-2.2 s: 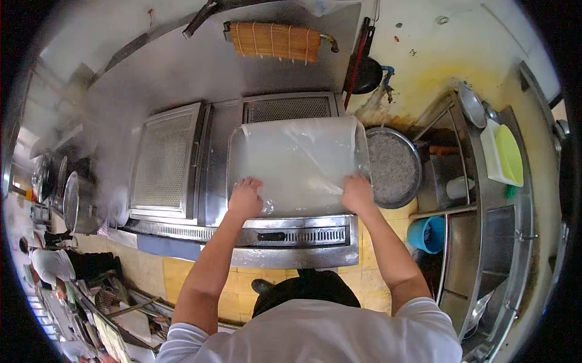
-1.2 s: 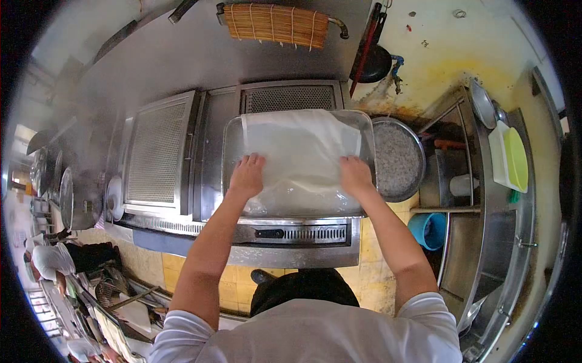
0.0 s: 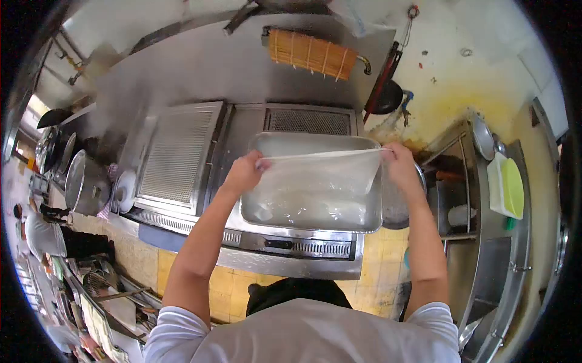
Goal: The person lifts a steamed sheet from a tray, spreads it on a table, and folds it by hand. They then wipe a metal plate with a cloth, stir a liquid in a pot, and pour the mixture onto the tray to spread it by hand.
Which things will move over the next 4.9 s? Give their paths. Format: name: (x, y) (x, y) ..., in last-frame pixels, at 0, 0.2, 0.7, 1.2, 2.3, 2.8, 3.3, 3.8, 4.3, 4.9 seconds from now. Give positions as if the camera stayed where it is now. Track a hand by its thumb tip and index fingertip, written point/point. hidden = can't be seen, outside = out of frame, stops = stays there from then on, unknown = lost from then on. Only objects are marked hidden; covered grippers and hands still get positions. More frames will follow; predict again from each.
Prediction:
white steaming cloth: (314, 183) (318, 176) (311, 156) (248, 162) (90, 174) (105, 187) (176, 201) (188, 182) (190, 174) (177, 172)
left hand: (265, 164)/(260, 161) (252, 164)/(246, 159) (147, 133)/(147, 131) (77, 137)/(89, 138) (38, 162)/(41, 157) (55, 167)/(56, 165) (131, 172)/(131, 173) (142, 138)/(142, 137) (146, 125)/(146, 123) (144, 134)/(146, 125)
right hand: (385, 152)/(383, 150) (406, 137)/(400, 136) (477, 105)/(468, 93) (477, 86)/(460, 59) (54, 176)/(62, 172) (85, 191)/(90, 191) (195, 181)/(199, 182) (210, 139)/(216, 140) (209, 121)/(217, 119) (152, 134)/(163, 128)

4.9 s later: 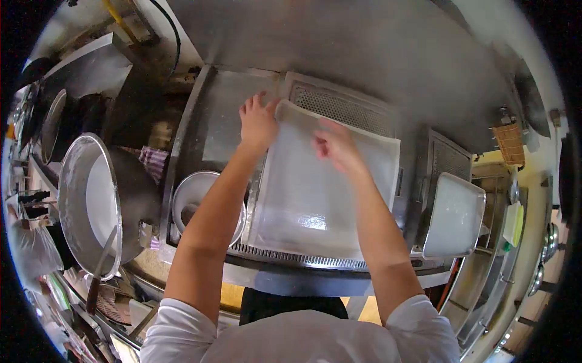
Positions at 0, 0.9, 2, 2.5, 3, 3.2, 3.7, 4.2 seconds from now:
left hand: (272, 115)/(277, 99) (276, 180)/(277, 161) (316, 277)/(317, 266) (284, 282)/(284, 272) (258, 295)/(258, 286) (257, 299)/(257, 290) (320, 296)/(322, 286) (341, 288)/(342, 278)
right hand: (318, 132)/(323, 120) (281, 228)/(278, 219) (394, 143)/(403, 129) (377, 244)/(401, 222) (282, 227)/(282, 232) (278, 231)/(281, 238) (404, 246)/(404, 239) (426, 243)/(427, 250)

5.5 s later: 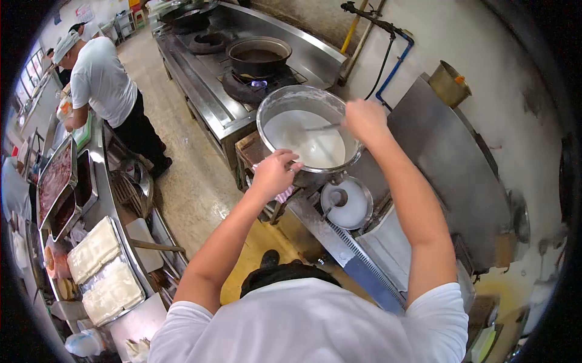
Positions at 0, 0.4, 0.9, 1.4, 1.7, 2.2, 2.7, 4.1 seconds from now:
long ladle with wooden handle: (326, 128) (343, 152) (318, 158) (352, 154) (333, 161) (335, 155) (352, 160) (302, 99)
small metal measuring cup with handle: (337, 198) (337, 198) (337, 198) (337, 198) (337, 198) (337, 198) hidden (383, 161)
left hand: (298, 165)/(295, 157) (304, 166)/(300, 160) (304, 166)/(300, 160) (305, 167)/(300, 162) (303, 166)/(299, 160) (304, 166)/(301, 161) (375, 192)/(381, 187) (291, 77)/(291, 71)
right hand: (350, 118)/(353, 118) (371, 168)/(370, 166) (339, 177)/(340, 175) (377, 157)/(387, 158) (353, 163)/(362, 169) (360, 174)/(359, 185) (387, 210)/(381, 200) (376, 169)/(373, 171)

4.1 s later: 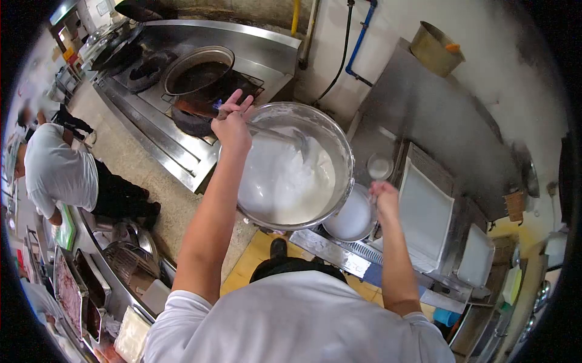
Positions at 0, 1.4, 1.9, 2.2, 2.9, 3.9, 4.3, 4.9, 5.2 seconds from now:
long ladle with wooden handle: (264, 131) (223, 194) (238, 209) stops
small metal measuring cup with handle: (379, 167) (270, 160) (339, 159) (415, 191) (439, 219) (437, 232) (447, 214) (463, 215) (464, 222)
left hand: (240, 112)/(236, 107) (225, 183)/(221, 178) (266, 238)/(261, 238) (351, 247)/(346, 246) (399, 259)/(395, 259) (386, 246)/(383, 246) (394, 243)/(391, 241) (419, 236)/(413, 216) (426, 212)/(418, 192)
right hand: (374, 183)/(371, 186) (288, 167)/(290, 171) (355, 176)/(353, 179) (419, 205)/(418, 210) (433, 229)/(433, 232) (434, 244)/(434, 245) (443, 226)/(443, 224) (452, 238)/(454, 226) (453, 247)/(456, 234)

